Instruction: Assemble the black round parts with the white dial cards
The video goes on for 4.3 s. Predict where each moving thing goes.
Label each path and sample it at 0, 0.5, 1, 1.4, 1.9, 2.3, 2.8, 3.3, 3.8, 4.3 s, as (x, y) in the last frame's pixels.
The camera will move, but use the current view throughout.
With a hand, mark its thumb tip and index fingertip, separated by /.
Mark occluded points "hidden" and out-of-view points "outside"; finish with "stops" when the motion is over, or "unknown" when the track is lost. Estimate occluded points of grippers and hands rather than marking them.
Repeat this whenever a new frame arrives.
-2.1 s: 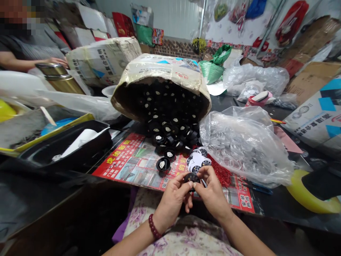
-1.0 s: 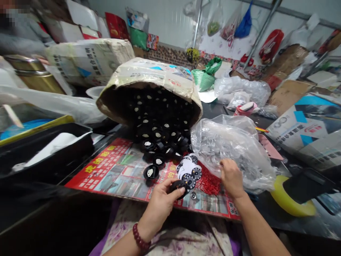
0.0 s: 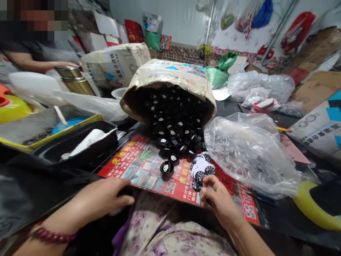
black round housing: (167, 169) (181, 176) (190, 182) (193, 187) (193, 190) (187, 179) (194, 174) (194, 178) (195, 177) (196, 182)
round printed dial card: hidden (196, 188) (197, 185) (196, 186) (194, 190) (188, 179) (195, 174) (195, 176) (195, 176) (196, 180)
right hand: (200, 191)/(201, 183) (192, 190)/(194, 192) (201, 179)/(207, 193) (195, 186)/(205, 201) (199, 191)/(201, 219) (212, 181)/(210, 185) (200, 185)/(199, 189) (203, 180)/(199, 183) (201, 181)/(198, 183) (198, 183)/(202, 177)

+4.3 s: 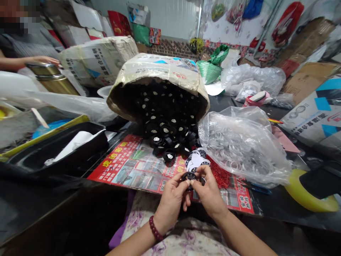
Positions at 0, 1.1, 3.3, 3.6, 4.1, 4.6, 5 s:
black round housing: (169, 158) (169, 158) (169, 158) (172, 159) (184, 182) (174, 167) (176, 167)
round printed dial card: hidden hidden (193, 190) (199, 188) (195, 176) (188, 181) (188, 180)
right hand: (193, 180)/(197, 174) (231, 161)/(229, 158) (188, 186)/(189, 183) (196, 174)/(193, 178) (193, 177)/(196, 178) (189, 178)/(190, 188) (190, 180)/(189, 180)

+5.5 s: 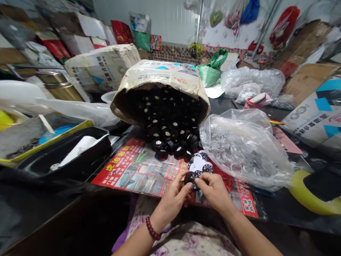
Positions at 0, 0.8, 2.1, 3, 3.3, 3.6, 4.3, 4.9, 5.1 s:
black round housing: (189, 179) (190, 186) (186, 179) (192, 181) (192, 182) (194, 186) (198, 180) (190, 183) (191, 183)
round printed dial card: (195, 181) (192, 186) (186, 179) (193, 180) (193, 180) (195, 184) (192, 183) stops
left hand: (193, 181)/(191, 171) (191, 185)/(191, 181) (186, 177)/(191, 178) (197, 186)/(194, 176) (196, 185)/(195, 177) (196, 185)/(196, 180) (195, 180)/(198, 181) (195, 182)/(192, 179) (196, 181)/(192, 178)
right hand: (196, 178)/(201, 189) (194, 185)/(193, 189) (210, 179)/(209, 177) (199, 186)/(194, 187) (199, 186)/(196, 185) (196, 186)/(201, 178) (199, 183)/(196, 187) (236, 172)/(234, 169) (234, 172)/(232, 168)

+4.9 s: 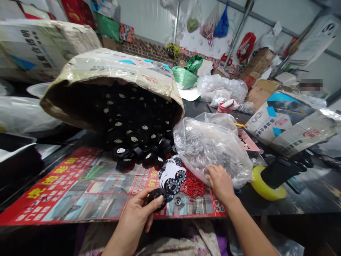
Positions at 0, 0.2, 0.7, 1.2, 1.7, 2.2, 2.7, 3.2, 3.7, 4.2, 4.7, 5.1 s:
black round housing: (157, 198) (157, 199) (158, 198) (160, 199) (163, 196) (168, 201) (169, 211) (169, 219) (169, 199) (168, 203) hidden hidden
round printed dial card: (157, 197) (158, 197) (158, 197) (160, 198) (164, 196) (169, 201) (170, 207) (169, 201) (169, 196) (169, 200) hidden hidden
round printed dial card: hidden hidden hidden hidden hidden hidden hidden hidden hidden hidden (171, 212) (168, 191)
clear round plastic cover: hidden hidden hidden hidden (178, 206) (171, 200) (170, 207) (169, 214) (169, 196) (169, 200) hidden hidden
left hand: (164, 195)/(161, 191) (165, 194)/(162, 190) (163, 194)/(161, 189) (166, 194)/(164, 189) (161, 192)/(165, 191) (168, 199)/(171, 194) (173, 215)/(175, 207) (175, 226)/(173, 216) (169, 206)/(169, 195) (170, 210)/(169, 204) (118, 192)/(116, 175) (146, 160)/(149, 159)
right hand: (208, 176)/(206, 173) (207, 176)/(205, 172) (212, 175)/(207, 174) (216, 196)/(214, 188) (183, 188)/(186, 190) (174, 193)/(173, 195) (172, 210)/(169, 203) (172, 218)/(166, 212) (174, 206)/(169, 192) (167, 209)/(167, 201) (164, 213)/(168, 199) (169, 189)/(167, 199)

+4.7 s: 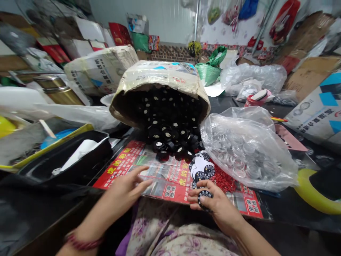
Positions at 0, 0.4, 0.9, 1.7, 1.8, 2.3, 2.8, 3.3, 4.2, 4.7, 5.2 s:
black round housing: (180, 154) (179, 154) (176, 171) (191, 183) (190, 183) (195, 187) (197, 190) (189, 183) (185, 176) (194, 180) (195, 182)
round printed dial card: (205, 198) (200, 180) (199, 182) (198, 185) (198, 186) (199, 188) (197, 190) (189, 184) (186, 176) (195, 180) (195, 181)
left hand: (161, 175)/(158, 162) (179, 152)/(181, 151) (175, 176)/(177, 176) (190, 182)/(193, 178) (190, 182)/(192, 176) (197, 189)/(196, 179) (195, 191)/(194, 181) (192, 182)/(190, 178) (187, 178)/(192, 181) (198, 186)/(194, 174) (200, 186)/(199, 179)
right hand: (199, 197)/(201, 187) (202, 178)/(199, 186) (206, 198)/(202, 206) (198, 179)/(202, 183) (198, 180)/(201, 184) (202, 185)/(207, 197) (203, 193)/(204, 200) (226, 176)/(224, 178) (199, 188)/(198, 186) (202, 186)/(197, 189) (201, 186)/(200, 186)

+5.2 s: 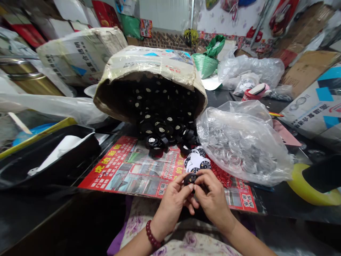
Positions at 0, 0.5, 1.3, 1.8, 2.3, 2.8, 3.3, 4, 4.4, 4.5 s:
black round housing: (191, 181) (192, 184) (189, 182) (195, 179) (196, 190) (193, 199) (194, 206) (190, 201) hidden hidden
round printed dial card: (191, 179) (192, 183) (189, 181) (196, 179) (196, 187) hidden hidden (190, 197) hidden hidden
round printed dial card: hidden hidden hidden hidden hidden hidden hidden hidden (219, 193) (205, 188)
clear round plastic cover: hidden hidden hidden (207, 167) (196, 187) (194, 198) (195, 203) (190, 197) hidden hidden
left hand: (196, 184)/(195, 176) (196, 185)/(196, 181) (196, 181)/(191, 176) (195, 180)/(194, 173) (199, 195)/(200, 187) (196, 206)/(200, 195) (192, 218)/(194, 212) (194, 209)/(187, 201) unknown
right hand: (197, 185)/(195, 184) (194, 185)/(199, 178) (234, 162)/(230, 155) (218, 167)/(213, 163) (197, 189)/(193, 187) (196, 201)/(193, 196) (194, 212)/(192, 210) (193, 210)/(189, 206) (210, 197)/(211, 185) (201, 190)/(202, 178)

